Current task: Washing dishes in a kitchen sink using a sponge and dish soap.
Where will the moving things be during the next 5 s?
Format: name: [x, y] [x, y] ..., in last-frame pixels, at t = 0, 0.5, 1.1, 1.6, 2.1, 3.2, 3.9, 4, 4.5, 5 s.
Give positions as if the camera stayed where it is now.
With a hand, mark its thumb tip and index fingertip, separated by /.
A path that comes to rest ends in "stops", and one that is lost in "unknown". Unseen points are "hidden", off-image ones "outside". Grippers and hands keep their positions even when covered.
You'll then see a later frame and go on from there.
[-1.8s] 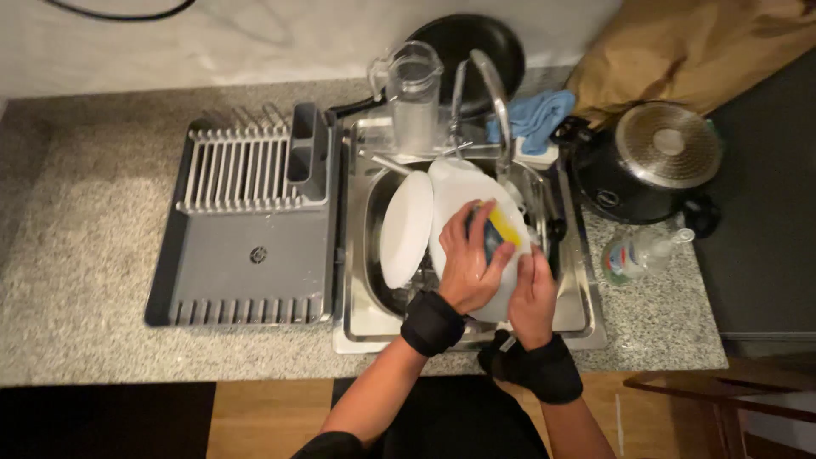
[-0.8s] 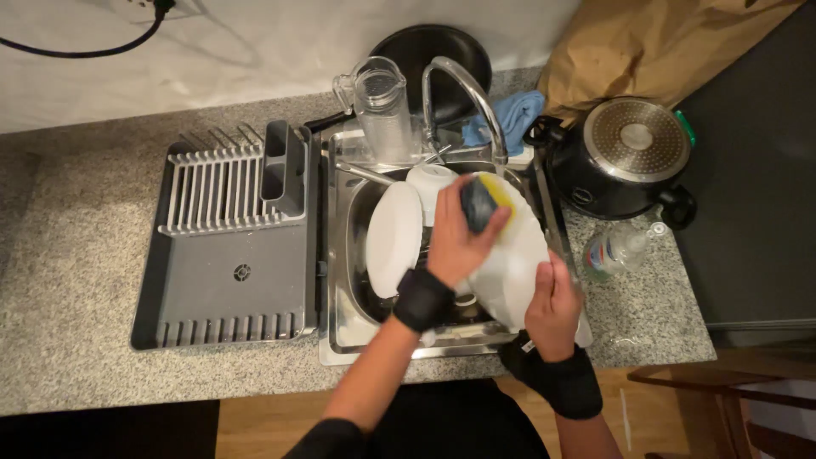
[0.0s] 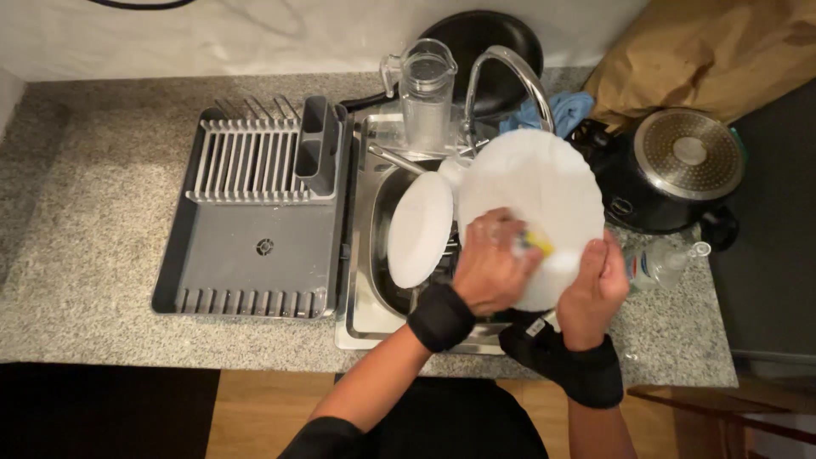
large white scalloped plate: [530, 217] [510, 215] [510, 231] [510, 232] [510, 252] [516, 247] [537, 250] [527, 258] [570, 219] [525, 242]
yellow and blue sponge: [532, 242] [522, 235] [444, 170] [543, 216] [520, 224] [445, 177] [470, 189] [468, 185] [473, 233] [451, 176]
left hand: [537, 257]/[526, 231] [550, 233]/[536, 224] [446, 151]/[445, 171] [532, 209]/[533, 181] [531, 224]/[524, 207] [456, 162]/[453, 185] [484, 193]/[479, 182] [480, 180]/[465, 170] [485, 238]/[484, 223] [464, 159]/[455, 183]
right hand: [597, 242]/[587, 223] [572, 243]/[565, 223] [580, 271]/[571, 260] [562, 254]/[549, 252] [554, 257]/[542, 251] [564, 295]/[566, 269] [600, 280]/[591, 293] [587, 285]/[578, 295] [639, 277]/[620, 278] [592, 268]/[583, 255]

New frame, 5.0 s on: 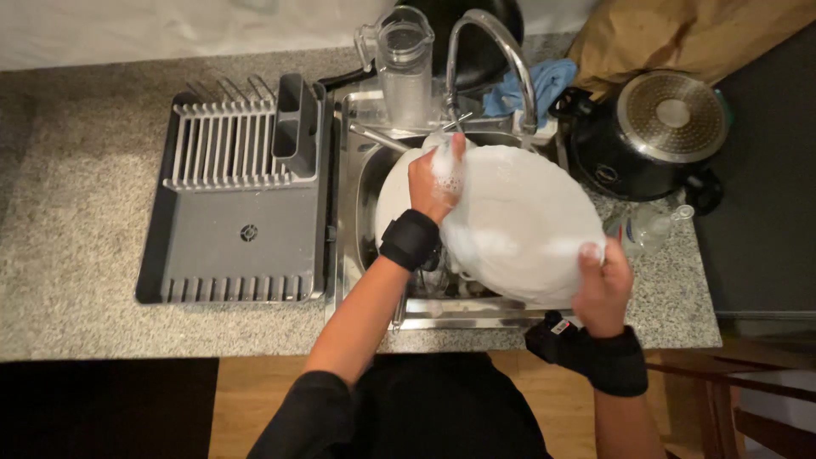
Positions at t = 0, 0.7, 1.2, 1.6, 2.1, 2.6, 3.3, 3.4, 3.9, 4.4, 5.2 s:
large white scalloped plate: [523, 224] [527, 197] [532, 205] [516, 231] [549, 183] [536, 190] [525, 223] [535, 219] [535, 188] [530, 203] [510, 253]
yellow and blue sponge: [446, 158] [534, 230] [432, 162] [490, 151] [464, 233] [524, 228] [466, 144] [476, 137] [495, 257] [526, 238] [462, 229]
left hand: [460, 140]/[451, 165] [529, 225]/[512, 207] [440, 147]/[438, 164] [489, 145]/[466, 121] [465, 232]/[476, 212] [529, 250]/[529, 207] [468, 157]/[451, 129] [486, 148]/[475, 115] [507, 261]/[508, 242] [534, 255]/[530, 206] [482, 212]/[462, 217]
right hand: [590, 250]/[581, 237] [582, 235]/[574, 232] [612, 252]/[599, 228] [571, 248]/[561, 243] [630, 223]/[618, 207] [611, 226]/[601, 216] [606, 243]/[594, 223] [610, 244]/[596, 223] [623, 214]/[606, 193] [606, 228]/[593, 221] [593, 256]/[546, 239]

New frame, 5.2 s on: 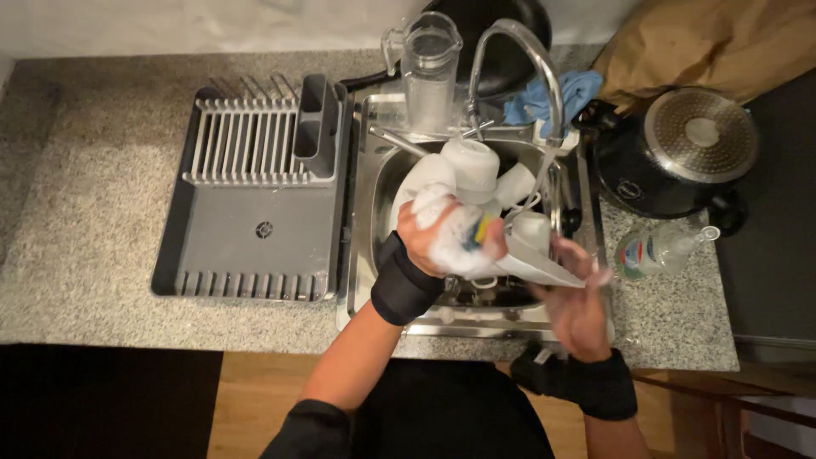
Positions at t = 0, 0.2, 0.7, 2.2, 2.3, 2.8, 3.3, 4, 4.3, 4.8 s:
large white scalloped plate: [523, 259] [501, 251] [479, 234] [479, 251] [476, 252] [479, 259] [490, 273] [488, 227] [486, 242] [509, 240]
yellow and blue sponge: [476, 233] [456, 239] [458, 231] [463, 252] [464, 256] [441, 259] [446, 254] [444, 239] [496, 195] [443, 233]
left hand: [497, 217]/[477, 222] [476, 230]/[459, 228] [470, 247]/[446, 216] [481, 268]/[458, 239] [478, 271]/[456, 240] [437, 272]/[450, 240] [447, 265]/[456, 244] [427, 257]/[436, 224] [478, 223]/[482, 179] [431, 251]/[438, 223]
right hand: [606, 265]/[558, 246] [553, 276]/[528, 265] [525, 280]/[519, 248] [523, 299]/[522, 262] [516, 300]/[519, 258] [501, 321]/[518, 282] [513, 334]/[534, 301] [520, 291]/[536, 244] [533, 294]/[534, 252] [555, 291]/[554, 244]

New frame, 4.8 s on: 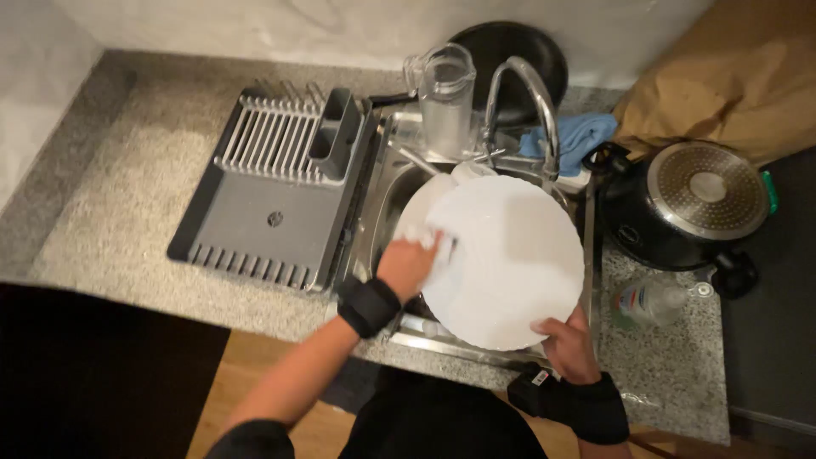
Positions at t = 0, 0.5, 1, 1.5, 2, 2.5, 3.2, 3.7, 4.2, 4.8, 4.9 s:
large white scalloped plate: [502, 263] [476, 261] [459, 268] [498, 269] [496, 273] [508, 278] [520, 261] [516, 265] [560, 288] [550, 274] [547, 270]
yellow and blue sponge: [442, 246] [514, 249] [450, 215] [517, 293] [546, 273] [505, 210] [540, 232] [488, 228] [488, 301] [401, 279] [389, 286]
left hand: [428, 261]/[439, 235] [503, 263]/[499, 230] [429, 237]/[418, 206] [480, 332]/[485, 286] [514, 301]/[524, 272] [488, 256]/[466, 205] [521, 295]/[534, 253] [468, 262]/[475, 223] [455, 319]/[476, 289] [415, 290]/[411, 280] [442, 288]/[449, 283]
right hand: [539, 321]/[548, 274] [510, 322]/[520, 273] [486, 347]/[504, 307] [503, 336]/[534, 301] [515, 341]/[540, 300] [527, 343]/[552, 302] [552, 324]/[565, 297] [558, 322]/[565, 297] [609, 343]/[613, 320] [599, 317]/[604, 291] [597, 310]/[605, 285]

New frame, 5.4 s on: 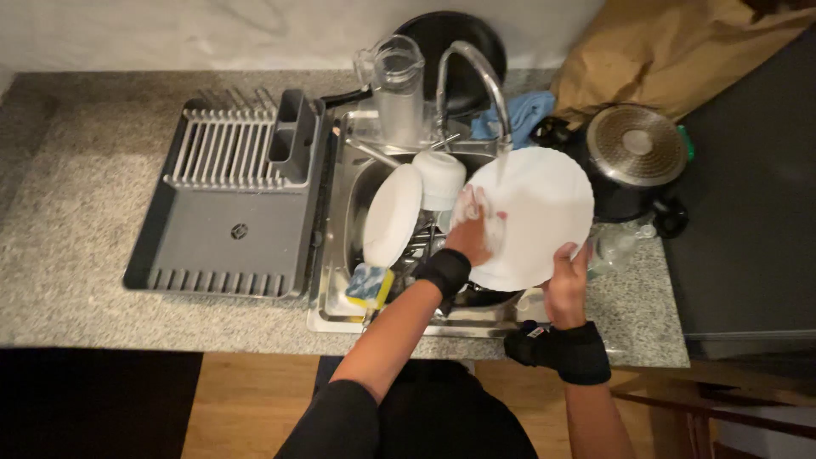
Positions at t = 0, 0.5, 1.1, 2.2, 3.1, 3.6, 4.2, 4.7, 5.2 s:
large white scalloped plate: [523, 218] [522, 209] [528, 194] [543, 161] [535, 158] [537, 159] [517, 177] [505, 188] [457, 193]
left hand: [496, 232]/[477, 188] [517, 203]/[493, 170] [521, 208]/[514, 172] [506, 180]/[479, 150] [497, 162]/[465, 133] [510, 162]/[485, 134] [530, 207]/[515, 165] [447, 193]/[422, 168] [393, 191]/[387, 177]
right hand: [573, 243]/[571, 219] [567, 231]/[567, 208] [573, 213]/[572, 196] [585, 191]/[591, 163] [572, 184]/[577, 162] [577, 184]/[584, 161] [574, 196]/[569, 179] [570, 204]/[555, 187] [487, 226]/[508, 196]

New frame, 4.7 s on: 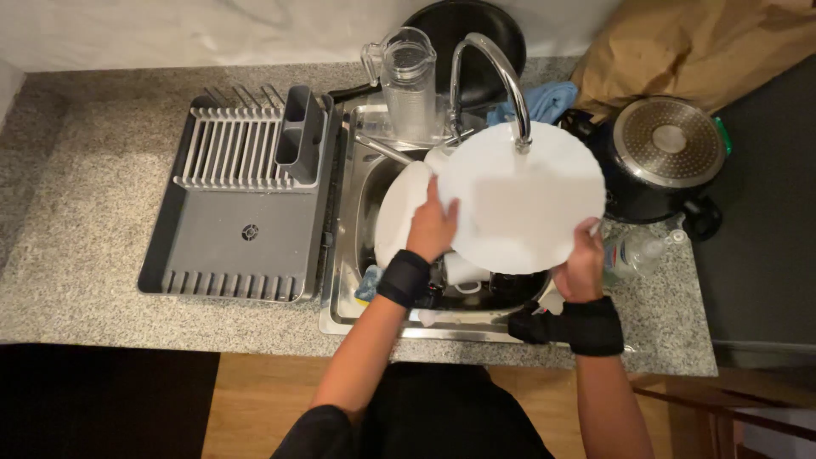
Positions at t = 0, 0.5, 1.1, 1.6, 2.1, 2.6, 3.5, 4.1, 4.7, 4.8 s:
large white scalloped plate: [520, 198] [468, 203] [436, 216] [426, 219] [481, 225] [531, 224] [514, 216] [430, 213] [476, 211] [484, 207]
left hand: [458, 202]/[431, 175] [400, 202]/[393, 186] [374, 213]/[368, 198] [363, 223]/[355, 206] [415, 239]/[407, 226] [505, 225]/[479, 191] [498, 276]/[524, 246] [399, 227]/[397, 218] [415, 227]/[412, 210] [421, 229]/[419, 211]
right hand: [592, 217]/[575, 196] [501, 236]/[523, 205] [439, 247]/[450, 201] [455, 259]/[461, 220] [522, 250]/[564, 211] [569, 255]/[593, 212] [559, 233]/[579, 193] [513, 261]/[510, 239] [545, 235]/[547, 212] [550, 229]/[554, 207]

